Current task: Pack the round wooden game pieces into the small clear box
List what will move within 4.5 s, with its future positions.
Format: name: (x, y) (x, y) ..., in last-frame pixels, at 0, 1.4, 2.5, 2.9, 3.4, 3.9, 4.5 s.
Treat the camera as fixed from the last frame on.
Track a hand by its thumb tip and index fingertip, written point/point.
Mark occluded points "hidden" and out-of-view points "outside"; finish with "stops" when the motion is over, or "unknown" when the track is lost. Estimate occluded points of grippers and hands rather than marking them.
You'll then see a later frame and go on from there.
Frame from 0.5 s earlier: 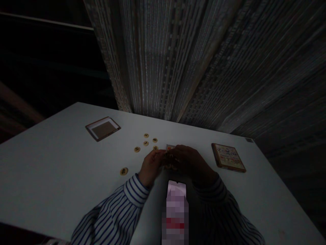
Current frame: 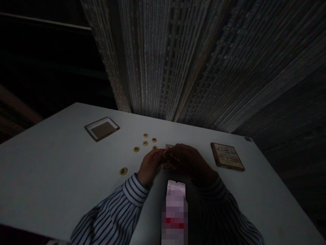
round wooden game piece: (167, 152) (179, 149) (183, 148) (182, 149) (180, 151) stops
left hand: (165, 152)/(167, 152) (162, 153)/(158, 149) (163, 158)/(161, 153) (162, 158)/(164, 155) stops
right hand: (168, 160)/(168, 156) (179, 153)/(178, 150) (183, 152)/(181, 147) (183, 153)/(181, 149) (181, 155)/(180, 151) (180, 155)/(180, 154) (181, 156)/(180, 155)

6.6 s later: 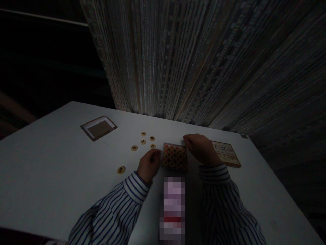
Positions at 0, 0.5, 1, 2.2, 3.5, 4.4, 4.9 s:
round wooden game piece: (153, 146) (153, 146) (153, 146) hidden (159, 139) (168, 140) (168, 139)
left hand: (159, 155)/(160, 153) (157, 155)/(158, 150) (154, 151)/(155, 148) (154, 146)/(155, 142) (159, 141)/(161, 140) (166, 144)/(169, 140) (168, 143)/(168, 140)
right hand: (186, 140)/(184, 139) (186, 140)/(183, 139) (187, 132)/(183, 130) (179, 138)/(176, 135) (177, 140)/(173, 137) (172, 142)/(171, 142) (173, 141)/(171, 142)

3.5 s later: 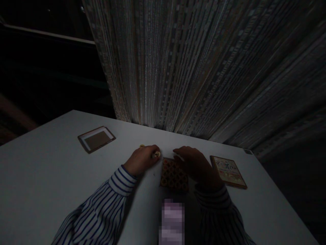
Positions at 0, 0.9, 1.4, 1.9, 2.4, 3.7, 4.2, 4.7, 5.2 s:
round wooden game piece: (157, 154) (167, 156) (167, 156) (169, 155) (169, 153) (168, 151) (168, 152) (178, 152) (179, 154)
left hand: (158, 157)/(159, 155) (165, 161)/(168, 157) (167, 161)/(167, 156) (166, 159)/(169, 155) (169, 157)/(170, 152) (167, 152)/(168, 151) (167, 152)/(168, 151) (162, 154)/(165, 152) (160, 160)/(164, 154)

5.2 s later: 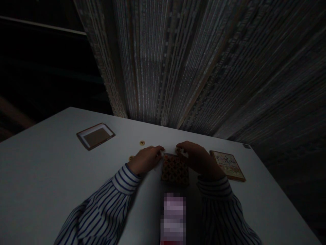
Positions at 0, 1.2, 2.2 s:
right hand: (179, 153)/(176, 149) (173, 162)/(173, 159) (172, 162)/(172, 162)

